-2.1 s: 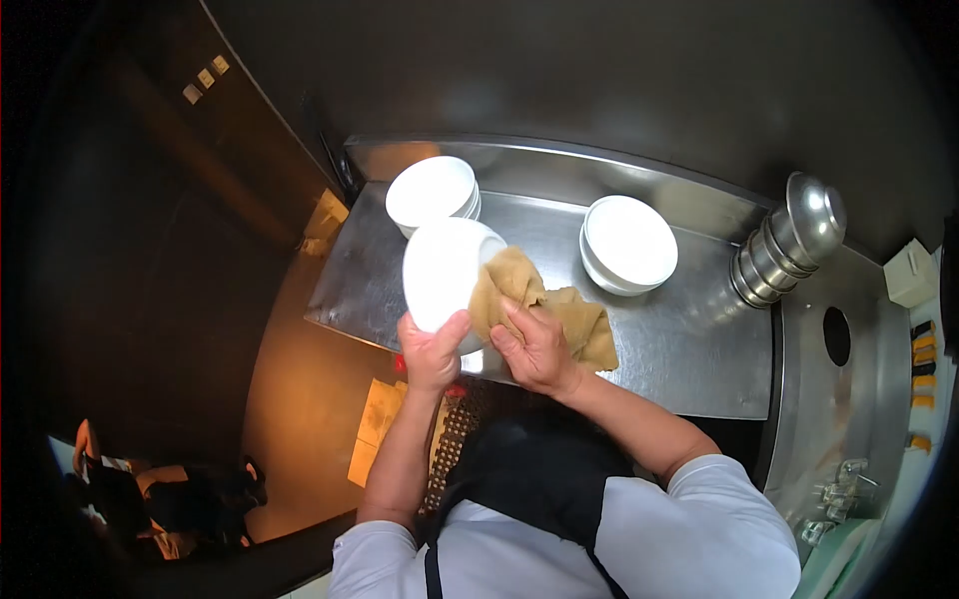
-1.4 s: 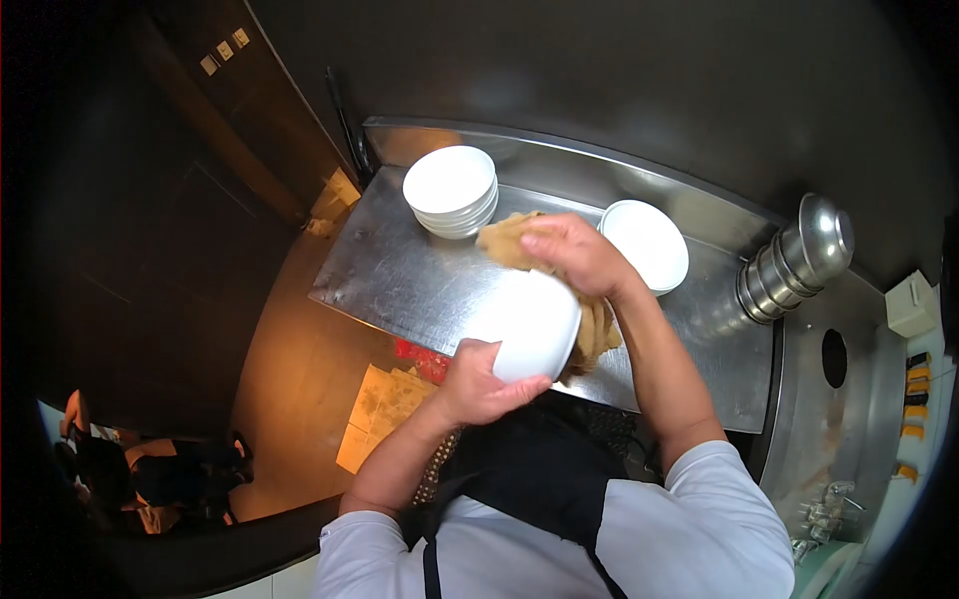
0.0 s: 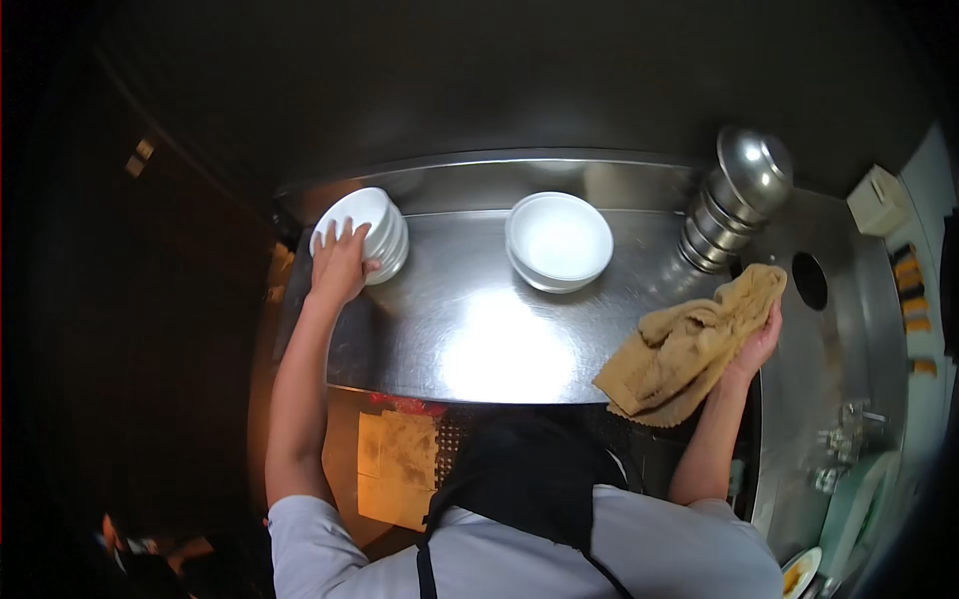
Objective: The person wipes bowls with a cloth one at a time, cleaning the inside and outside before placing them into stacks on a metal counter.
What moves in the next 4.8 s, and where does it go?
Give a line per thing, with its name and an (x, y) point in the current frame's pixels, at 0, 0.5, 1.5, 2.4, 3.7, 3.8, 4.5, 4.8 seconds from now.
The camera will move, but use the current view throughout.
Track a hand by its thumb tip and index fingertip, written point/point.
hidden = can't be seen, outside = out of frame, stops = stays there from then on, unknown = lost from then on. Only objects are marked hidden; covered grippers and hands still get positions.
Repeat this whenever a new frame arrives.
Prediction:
white ceramic bowl: (559, 237) (562, 234) (546, 189) (443, 267) (434, 319) (433, 317) (436, 327) (424, 322)
tan cloth: (686, 347) (656, 344) (659, 343) (645, 348) (526, 340) (536, 340) (511, 343) (484, 324)
left hand: (381, 257)/(369, 229) (569, 287)/(554, 281) (504, 174)/(530, 173) (409, 292)/(419, 266) (445, 334)/(436, 318) (442, 331)/(433, 314) (453, 355)/(444, 334) (451, 357)/(441, 336)
right hand: (777, 305)/(766, 280) (626, 300)/(637, 284) (629, 295)/(640, 281) (615, 308)/(625, 292) (458, 283)/(457, 266) (467, 290)/(468, 272) (440, 313)/(450, 277) (425, 374)/(410, 343)

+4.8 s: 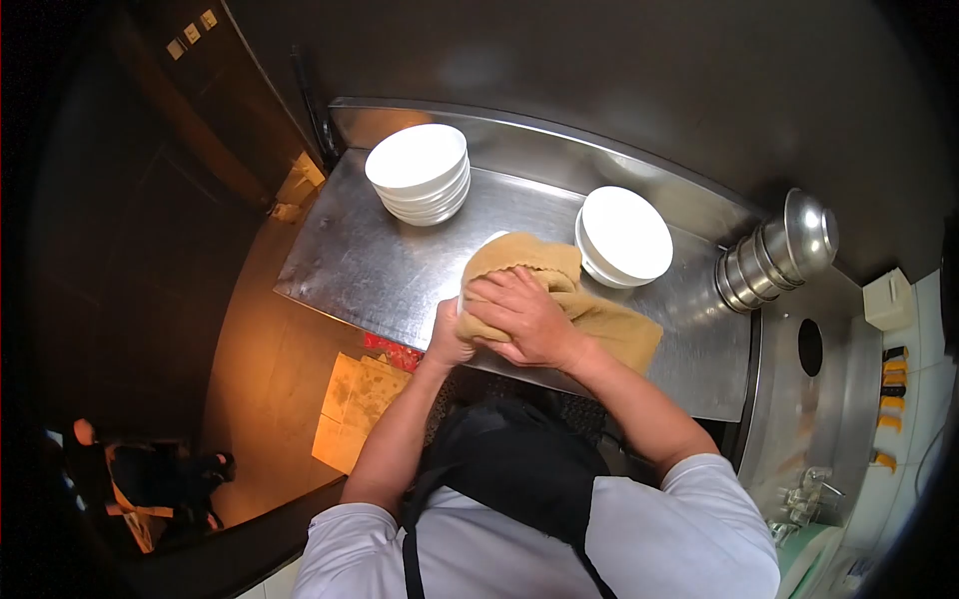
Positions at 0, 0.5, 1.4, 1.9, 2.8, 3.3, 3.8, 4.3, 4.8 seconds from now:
white ceramic bowl: (482, 277) (489, 303) (516, 302) (506, 288) (458, 291) (455, 280) (481, 285) (502, 298) (502, 299)
tan cloth: (560, 297) (563, 296) (568, 317) (567, 322) (559, 305) (548, 305) (558, 315) (565, 326) (569, 328)
left hand: (504, 321)/(497, 297) (510, 331)/(506, 310) (526, 339)/(522, 323) (508, 328)/(503, 309) (451, 291)/(457, 274) (448, 277)/(455, 266) (474, 291)/(476, 276) (515, 316)/(512, 299) (512, 315)/(509, 296)
right hand: (482, 333)/(475, 296) (479, 298)/(475, 269) (503, 233)/(497, 244) (535, 235)/(522, 241) (478, 281)/(474, 246) (478, 328)/(468, 289) (526, 297)/(523, 262) (527, 251)/(516, 246) (515, 247)/(508, 244)

